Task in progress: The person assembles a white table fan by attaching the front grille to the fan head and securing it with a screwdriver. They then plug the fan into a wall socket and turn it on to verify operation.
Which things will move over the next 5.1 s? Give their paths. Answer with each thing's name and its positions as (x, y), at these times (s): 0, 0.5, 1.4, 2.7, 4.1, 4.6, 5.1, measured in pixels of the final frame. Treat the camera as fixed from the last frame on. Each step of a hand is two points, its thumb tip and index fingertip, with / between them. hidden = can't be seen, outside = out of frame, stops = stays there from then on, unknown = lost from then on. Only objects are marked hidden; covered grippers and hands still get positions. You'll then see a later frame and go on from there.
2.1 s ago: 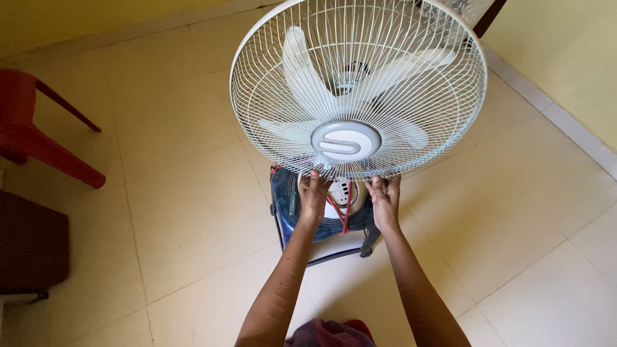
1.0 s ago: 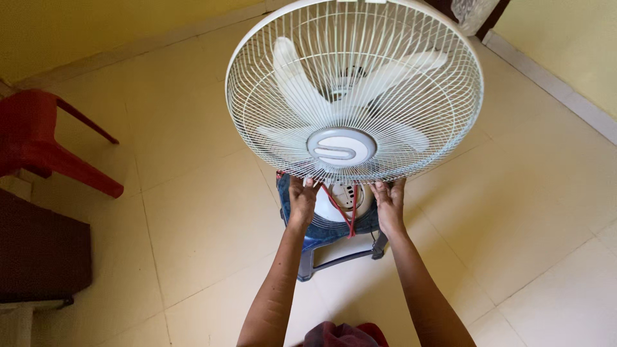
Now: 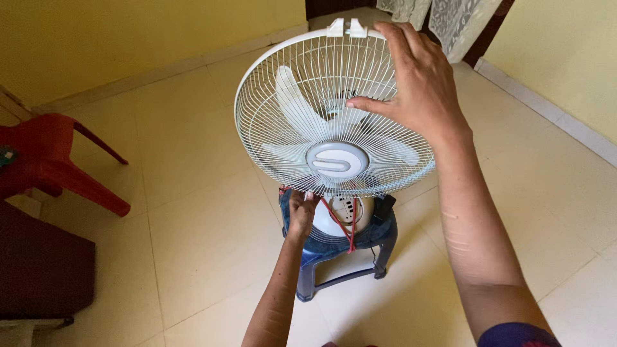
white table fan: (339, 143) (339, 143) (347, 139) (337, 135) (347, 136) (349, 131) (357, 135)
green-handled screwdriver: (299, 217) (299, 217) (299, 217) (299, 217) (326, 219) (462, 74) (407, 86)
left hand: (314, 195)/(304, 175) (265, 119)/(237, 97) (244, 86)/(251, 79) (283, 173)/(268, 150) (277, 167)/(263, 142) (369, 80)/(317, 23) (318, 92)/(308, 39)
right hand: (351, 109)/(386, 23) (371, 112)/(417, 30) (428, 140)/(458, 108) (399, 191)/(405, 171) (326, 229)/(330, 215) (403, 100)/(453, 45) (369, 114)/(415, 81)

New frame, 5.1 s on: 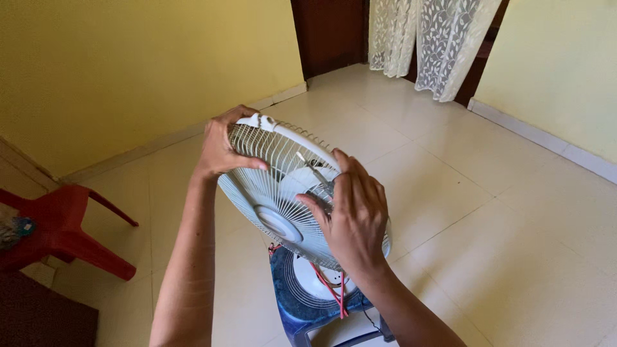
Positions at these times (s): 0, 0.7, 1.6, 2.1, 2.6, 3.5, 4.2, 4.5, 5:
white table fan: (304, 210) (301, 208) (299, 206) (300, 208) (287, 206) stops
green-handled screwdriver: (319, 175) (294, 125) (292, 127) (296, 114) (314, 116) (318, 116) (315, 124) (318, 121) (319, 117)
left hand: (269, 168)/(260, 122) (250, 158)/(257, 122) (267, 160)/(265, 123) (280, 158)/(269, 118) (291, 156)/(267, 120) stops
right hand: (303, 195)/(340, 163) (316, 138)/(297, 112) (316, 145)/(295, 121) (314, 107)/(304, 106) (332, 121)/(335, 110) (331, 122)/(339, 111) (328, 129)/(330, 116) (325, 128)/(335, 115) (326, 112)/(338, 117)

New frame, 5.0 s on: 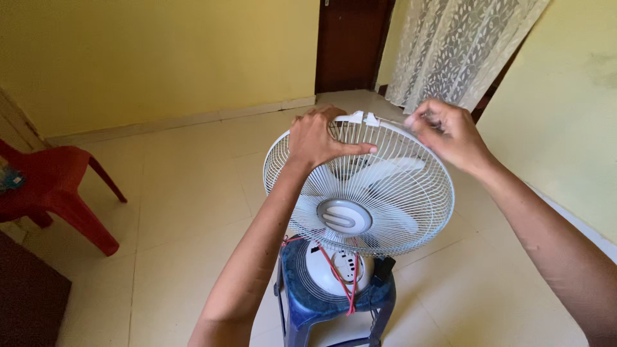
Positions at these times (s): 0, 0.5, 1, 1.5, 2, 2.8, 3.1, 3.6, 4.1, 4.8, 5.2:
right hand: (410, 123)/(414, 130) (411, 130)/(416, 131) (407, 132)/(419, 134) (415, 123)/(421, 134) (414, 125)/(418, 124) (415, 135)/(424, 123) (417, 124)/(419, 120) (417, 134)/(418, 120) (417, 134)/(422, 125) (409, 138)/(411, 128) (415, 128)/(414, 118)

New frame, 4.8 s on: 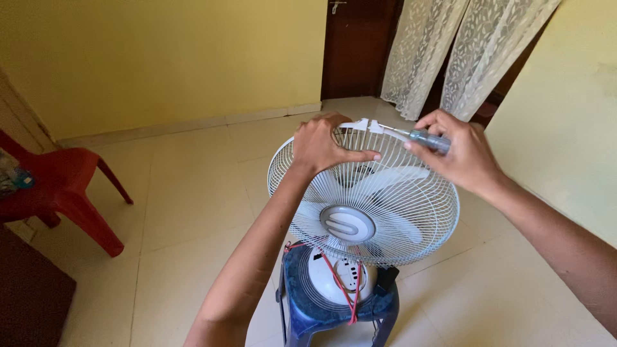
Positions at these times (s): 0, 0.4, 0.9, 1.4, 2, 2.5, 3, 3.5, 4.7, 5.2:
right hand: (415, 145)/(418, 135) (422, 135)/(421, 125) (419, 140)/(416, 136) (422, 136)/(421, 121) (421, 142)/(424, 125) (419, 138)/(425, 126) (412, 147)/(414, 132) (420, 134)/(412, 140) (415, 137)/(413, 128) (425, 145)/(416, 133)

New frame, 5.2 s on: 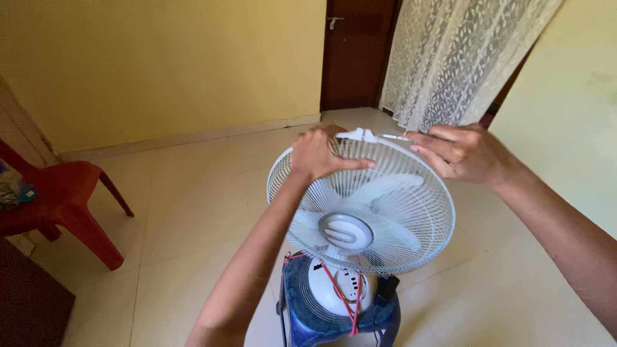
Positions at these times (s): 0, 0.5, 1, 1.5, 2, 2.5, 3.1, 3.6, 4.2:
green-handled screwdriver: (410, 139) (383, 139) (372, 142) (372, 145) (370, 145) (364, 137) (404, 128) (404, 136) (406, 136)
left hand: (370, 172)/(346, 136) (331, 159)/(330, 132) (324, 144)/(325, 134) (331, 145)/(330, 136) (333, 146)/(331, 136) (336, 145)/(331, 134) (369, 150)/(342, 134) stops
right hand: (417, 151)/(407, 139) (394, 156)/(383, 142) (381, 154)/(366, 141) (376, 158)/(363, 142) (383, 162)/(365, 142) (379, 143)/(365, 136) (407, 136)/(402, 129) (408, 139)/(402, 133) (407, 142)/(409, 129)

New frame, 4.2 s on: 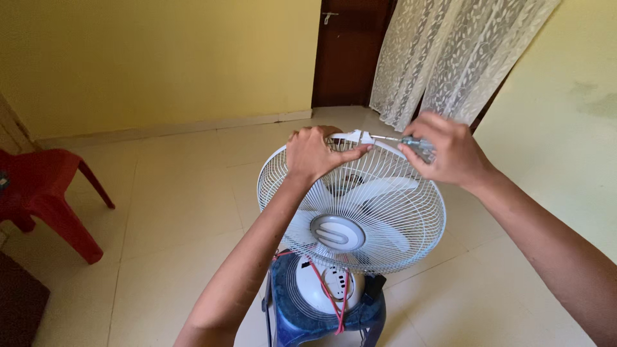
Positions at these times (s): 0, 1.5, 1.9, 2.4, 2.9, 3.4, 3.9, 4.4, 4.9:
green-handled screwdriver: (403, 141) (405, 143) (407, 140) (424, 143) (482, 224) (440, 267) (413, 264) (393, 266) (459, 251)
left hand: (369, 155)/(341, 136) (373, 153)/(345, 136) (374, 156)/(346, 139) (366, 145)/(343, 140) (279, 154)/(287, 150) (256, 222)/(259, 216) (289, 253)/(288, 242) (299, 261)/(295, 248) (251, 233)/(257, 222)
right hand: (403, 147)/(407, 134) (407, 143)/(407, 142) (406, 144)/(404, 138) (403, 155)/(420, 161) (451, 216)/(463, 237) (415, 266)/(425, 279) (390, 261)/(400, 272) (375, 263)/(385, 270) (436, 243)/(440, 257)

